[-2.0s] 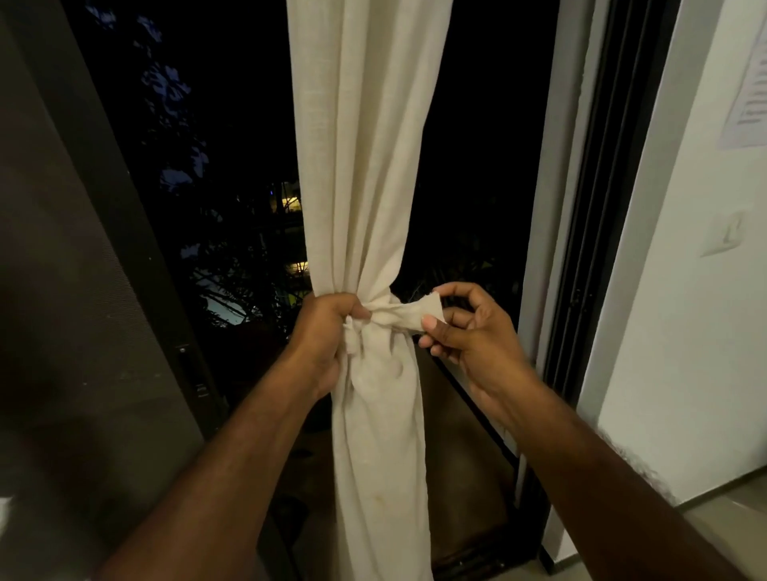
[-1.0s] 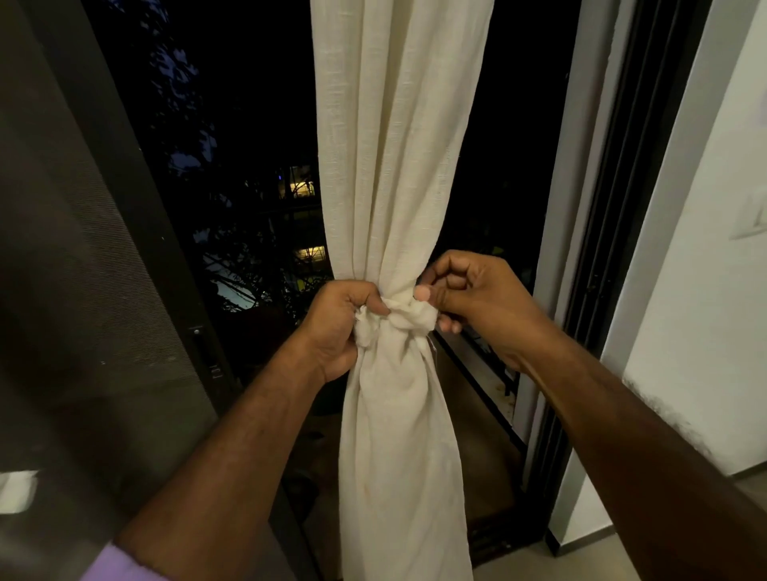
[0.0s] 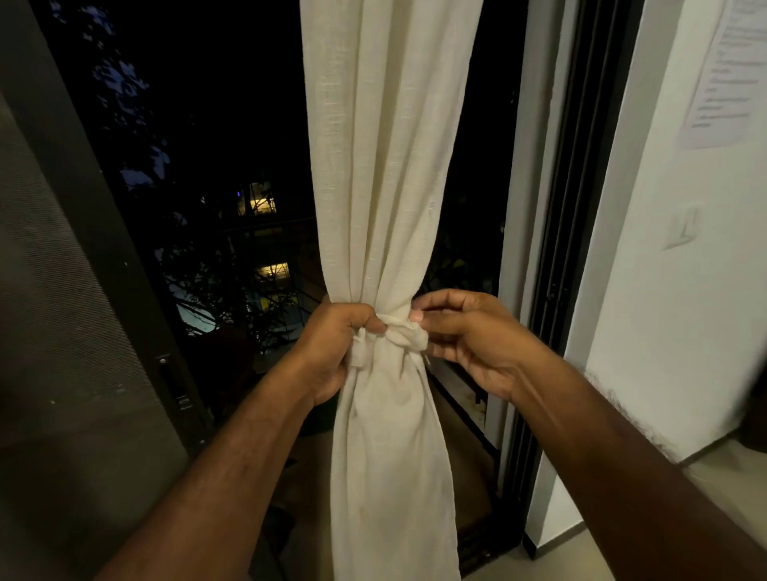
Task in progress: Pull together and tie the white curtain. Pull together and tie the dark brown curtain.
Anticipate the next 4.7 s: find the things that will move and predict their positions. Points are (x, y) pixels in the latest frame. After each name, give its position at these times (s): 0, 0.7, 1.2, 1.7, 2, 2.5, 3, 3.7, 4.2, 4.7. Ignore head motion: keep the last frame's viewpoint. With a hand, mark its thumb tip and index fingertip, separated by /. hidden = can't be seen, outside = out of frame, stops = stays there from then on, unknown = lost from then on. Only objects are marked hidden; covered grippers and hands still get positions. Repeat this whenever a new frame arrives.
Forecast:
white curtain: (381, 300) (386, 293) (402, 289) (402, 292) (422, 298) (494, 293) (494, 293) hidden hidden hidden
left hand: (381, 334)/(393, 311) (394, 335)/(395, 306) (414, 329)/(400, 292) (423, 326)/(402, 291) (451, 323)/(427, 277) (495, 258)/(420, 225) outside outside outside outside
right hand: (411, 319)/(409, 307) (407, 351)/(412, 327) (427, 345)/(429, 321) (435, 340)/(434, 322) (467, 348)/(462, 307) (577, 326)/(554, 288) outside outside outside outside

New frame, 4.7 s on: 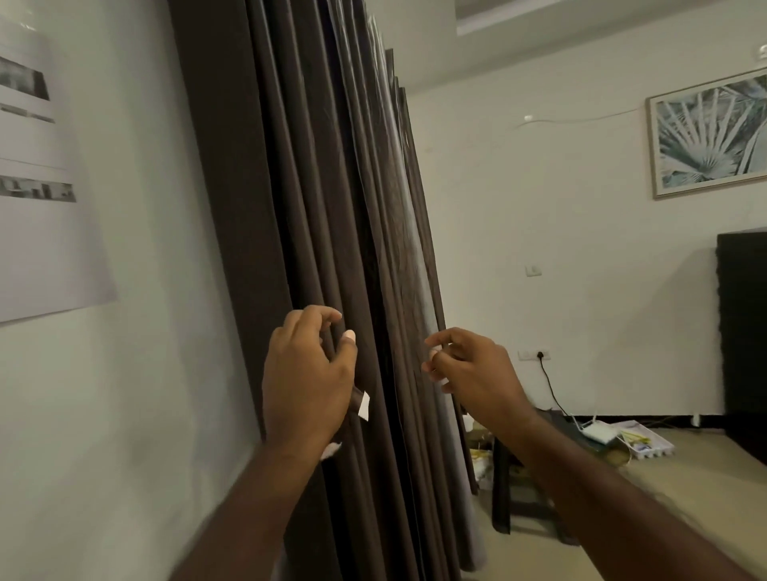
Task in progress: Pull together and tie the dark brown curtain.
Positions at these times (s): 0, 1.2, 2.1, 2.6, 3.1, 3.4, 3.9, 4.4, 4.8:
dark brown curtain: (306, 294) (262, 237) (231, 137) (267, 135) (265, 135) (233, 136) (77, 102) (220, 210) (236, 288)
left hand: (353, 328)/(343, 314) (317, 246)/(311, 247) (270, 232)/(263, 214) (290, 208)/(283, 229) (274, 215)/(247, 167) (226, 182)/(226, 182) (65, 126)/(79, 90) (241, 276)/(212, 238) (206, 331)/(185, 292)
right hand: (436, 346)/(427, 341) (343, 228)/(342, 233) (270, 178)/(257, 193) (315, 194)/(301, 195) (307, 193)/(297, 191) (248, 184)/(233, 186) (83, 109)/(52, 119) (236, 231)/(230, 233) (265, 283)/(262, 262)

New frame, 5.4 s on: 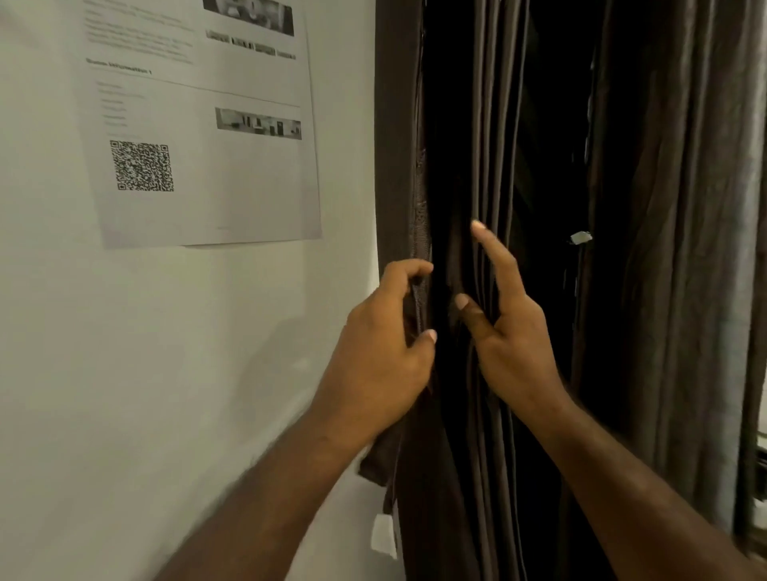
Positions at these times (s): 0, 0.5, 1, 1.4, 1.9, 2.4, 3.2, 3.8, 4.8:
dark brown curtain: (449, 294) (462, 317) (447, 327) (463, 324) (475, 314) (484, 306) (428, 311) (419, 310) (427, 308)
left hand: (443, 329)/(439, 261) (482, 399)/(467, 285) (478, 356)/(460, 297) (410, 360)/(412, 353) (409, 348)/(413, 355) (452, 340)/(475, 326) (433, 329)/(438, 322) (424, 339)/(432, 329) (442, 332)/(444, 318)
right hand: (461, 296)/(475, 227) (471, 317)/(473, 262) (470, 403)/(460, 333) (502, 404)/(476, 368) (510, 399)/(469, 363) (501, 394)/(464, 365) (533, 364)/(527, 340) (523, 323)/(500, 330) (450, 322)/(451, 317)

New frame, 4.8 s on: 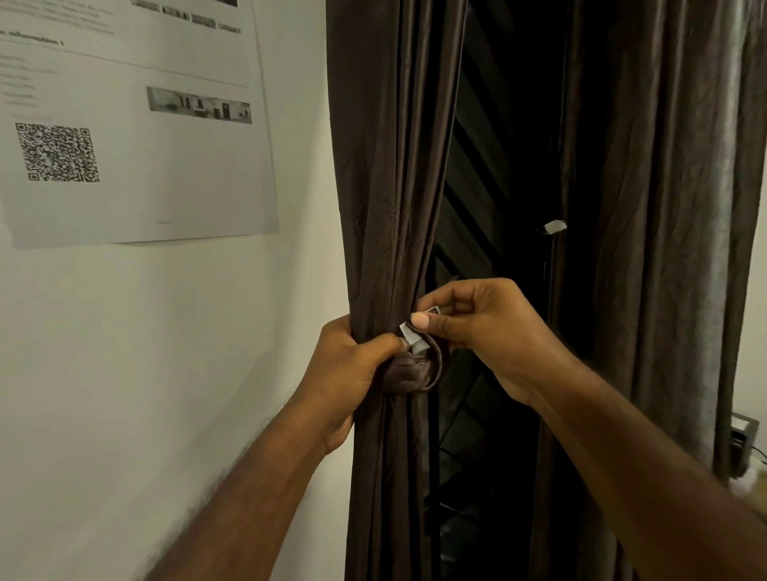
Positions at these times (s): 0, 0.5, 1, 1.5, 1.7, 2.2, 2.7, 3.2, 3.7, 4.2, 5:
dark brown curtain: (386, 305) (389, 302) (409, 298) (436, 293) (444, 290) (448, 285) (453, 267) (562, 30) stops
dark brown curtain: (629, 281) (629, 281) (629, 281) (629, 281) (629, 281) (629, 281) (629, 281) (629, 281) (629, 281) (723, 101) (631, 102)
left hand: (407, 330)/(409, 314) (419, 314)/(405, 301) (424, 317)/(405, 288) (429, 320)/(398, 286) (434, 319)/(406, 285) (457, 321)/(448, 302) (447, 316)/(424, 291) (514, 236)/(492, 187) (652, 182)/(624, 149) (627, 179)/(671, 105) (560, 158)/(582, 110)
right hand: (415, 319)/(416, 314) (439, 310)/(437, 298) (434, 324)/(422, 305) (466, 313)/(460, 294) (480, 305)/(473, 293) (470, 297)/(460, 290) (452, 313)/(443, 300) (522, 264)/(514, 255) (760, 195)/(747, 192) (683, 165)/(680, 169) (617, 128)/(611, 113)

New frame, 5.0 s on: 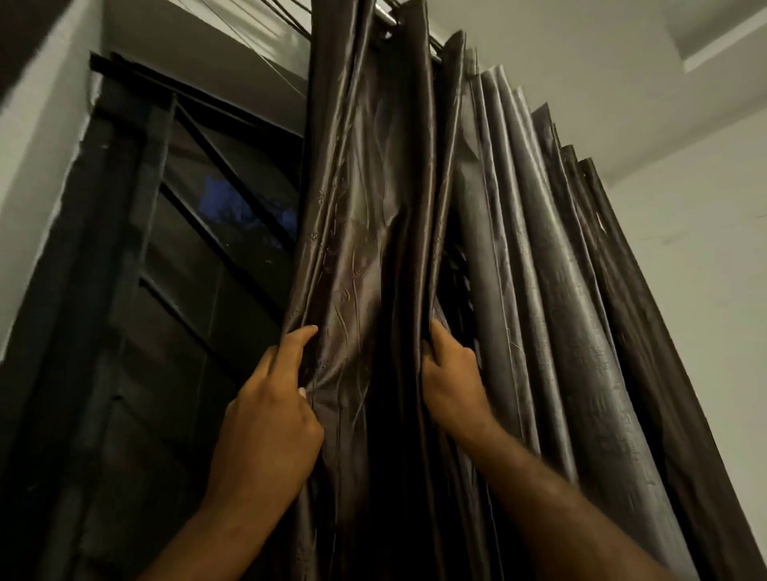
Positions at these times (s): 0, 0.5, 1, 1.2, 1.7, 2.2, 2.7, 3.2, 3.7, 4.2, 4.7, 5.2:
dark brown curtain: (372, 305) (202, 260) (283, 265) (276, 271) (290, 281) (296, 288) (191, 294) (263, 333) (308, 418) (295, 433) (300, 417) (284, 384)
left hand: (296, 384)/(307, 315) (98, 370)/(153, 318) (261, 352)/(267, 363) (296, 361)/(301, 342) (286, 376)/(273, 375) (322, 363)/(328, 353) (154, 354)/(138, 274) (250, 427)/(233, 318) (221, 456)/(194, 376) (165, 392)/(183, 367) (238, 419)/(249, 370) (232, 372)/(295, 400)
right hand: (402, 336)/(391, 316) (198, 274)/(177, 265) (316, 302)/(292, 319) (274, 293)/(282, 334) (328, 294)/(314, 319) (299, 295)/(304, 325) (162, 286)/(124, 310) (259, 325)/(258, 336) (333, 398)/(327, 358) (309, 421)/(307, 339) (328, 373)/(315, 378) (306, 389)/(274, 391)

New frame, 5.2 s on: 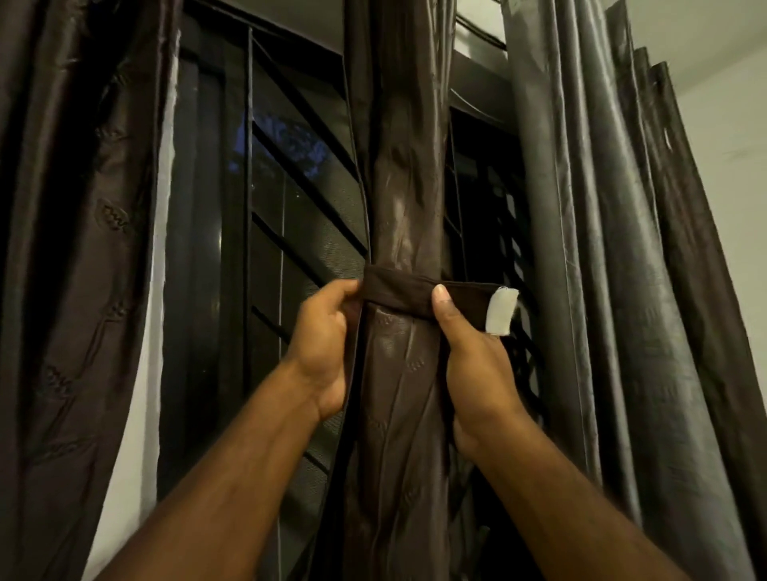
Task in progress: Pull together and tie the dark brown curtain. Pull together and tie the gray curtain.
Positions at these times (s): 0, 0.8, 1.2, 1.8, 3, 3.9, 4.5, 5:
dark brown curtain: (401, 294) (391, 306) (428, 316) (455, 315) (456, 313) (454, 336) (462, 336) hidden
left hand: (367, 283)/(413, 304) (416, 306)/(412, 300) (443, 301)/(443, 264) (467, 279)/(463, 278) (479, 305)/(475, 301) (470, 302)/(466, 300) (586, 347)/(584, 328) (662, 345)/(623, 306)
right hand: (437, 291)/(411, 294) (455, 305)/(482, 258) (460, 314)/(459, 283) (503, 284)/(509, 267) (473, 280)/(477, 274) (486, 296)/(475, 280) (619, 337)/(611, 325) (723, 348)/(718, 341)

